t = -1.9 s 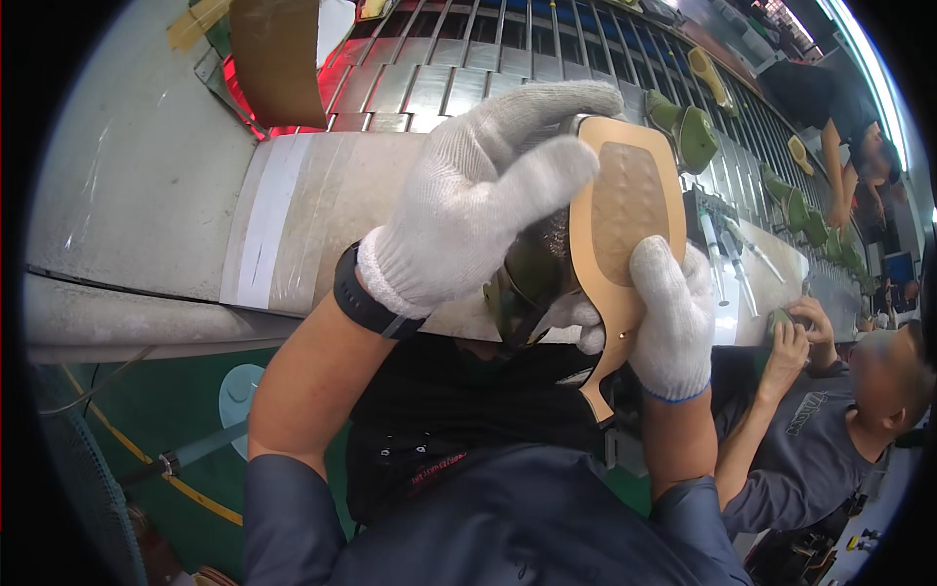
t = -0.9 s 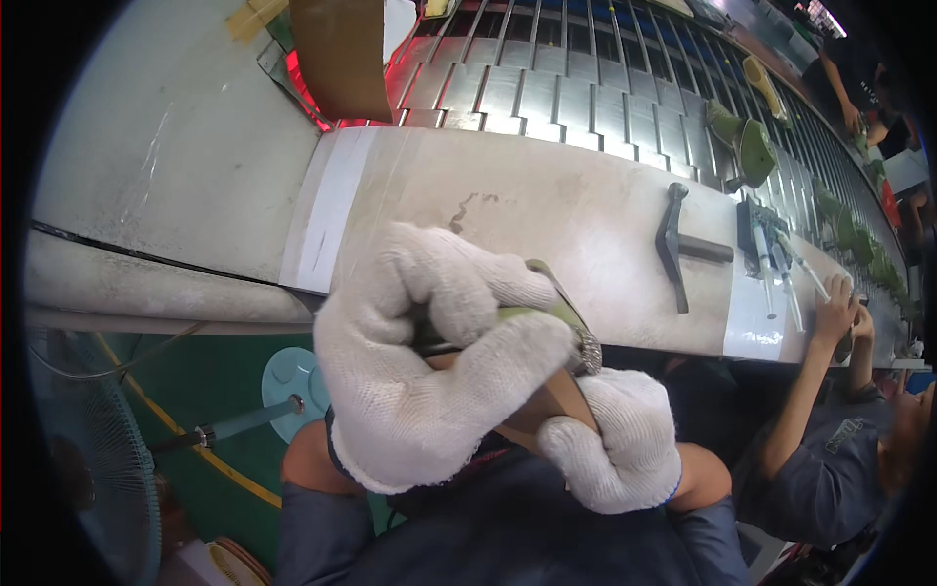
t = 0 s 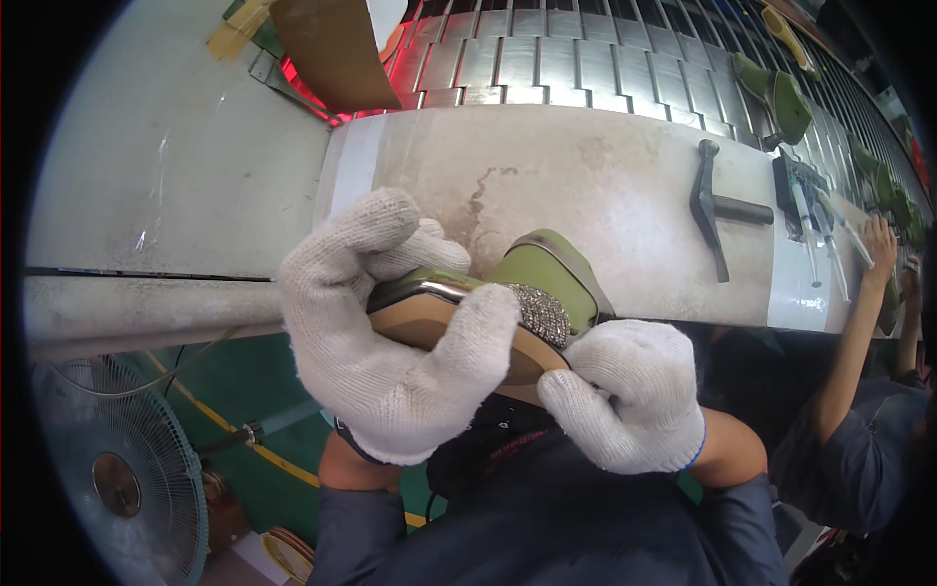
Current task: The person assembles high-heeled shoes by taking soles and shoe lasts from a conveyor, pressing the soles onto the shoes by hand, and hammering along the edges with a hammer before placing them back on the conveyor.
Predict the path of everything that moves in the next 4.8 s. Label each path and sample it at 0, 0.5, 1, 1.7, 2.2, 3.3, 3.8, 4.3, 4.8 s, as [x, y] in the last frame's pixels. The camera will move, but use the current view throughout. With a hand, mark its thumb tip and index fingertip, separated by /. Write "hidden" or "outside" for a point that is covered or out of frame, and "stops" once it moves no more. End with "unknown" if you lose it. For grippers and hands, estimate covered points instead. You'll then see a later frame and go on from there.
high-heeled shoe with tan sole on a green last: [505, 315] [684, 306] [600, 289] [579, 289] [569, 292] [607, 261] [620, 260] [585, 236] [586, 244]
left hand: [491, 297]/[381, 202] [545, 88]/[614, 100] [589, 184]/[600, 173] [505, 151]/[601, 185] [518, 158]/[591, 183] [611, 118]/[630, 126] [630, 112]/[639, 130] [561, 188]/[546, 125] [561, 305]/[554, 233]
right hand: [543, 378]/[563, 377] [766, 266]/[771, 149] [650, 312]/[676, 254] [608, 303]/[586, 235] [593, 280]/[570, 236] [613, 192]/[621, 159] [604, 190]/[613, 163] [574, 249]/[589, 200] [602, 252]/[593, 178]

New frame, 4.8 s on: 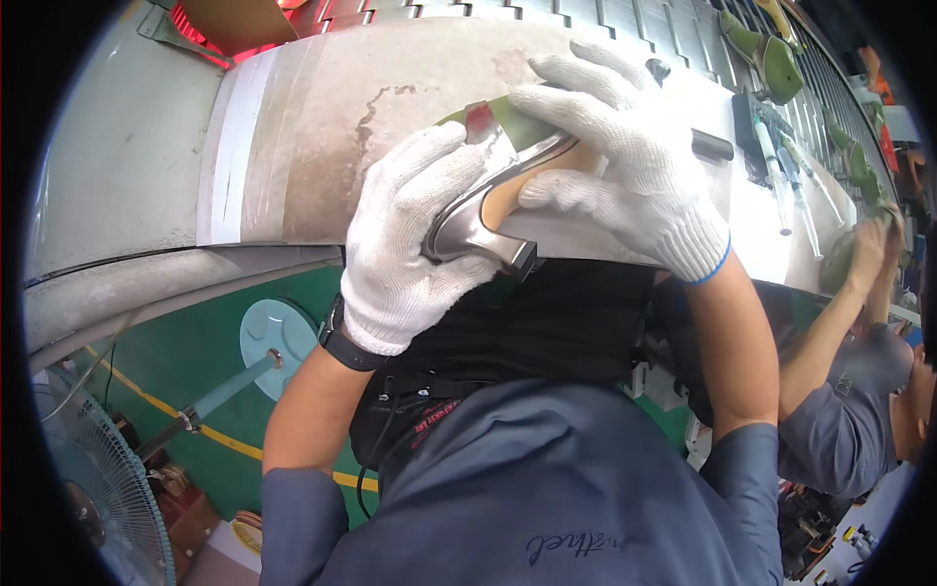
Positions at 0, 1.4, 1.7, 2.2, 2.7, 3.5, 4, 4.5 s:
high-heeled shoe with tan sole on a green last: [520, 168] [515, 171] [511, 162] [512, 147] [526, 140] [523, 130] [552, 142] [556, 151]
dark cobbler's hammer: [700, 144] [700, 144] [700, 144] [700, 144] [700, 144] [700, 144] [657, 182] [680, 196]
left hand: [489, 246]/[477, 152] [500, 277]/[499, 170] [523, 271]/[501, 175] [534, 243]/[496, 138] [514, 188]/[494, 71] [530, 164]/[510, 71] [542, 181]/[582, 71] [531, 191]/[590, 77]
right hand: [541, 180]/[531, 87] [520, 226]/[506, 106] [522, 220]/[517, 109] [532, 177]/[509, 96] [576, 157]/[571, 41] [574, 130]/[572, 35] [672, 163]/[659, 116] [629, 188]/[638, 151]

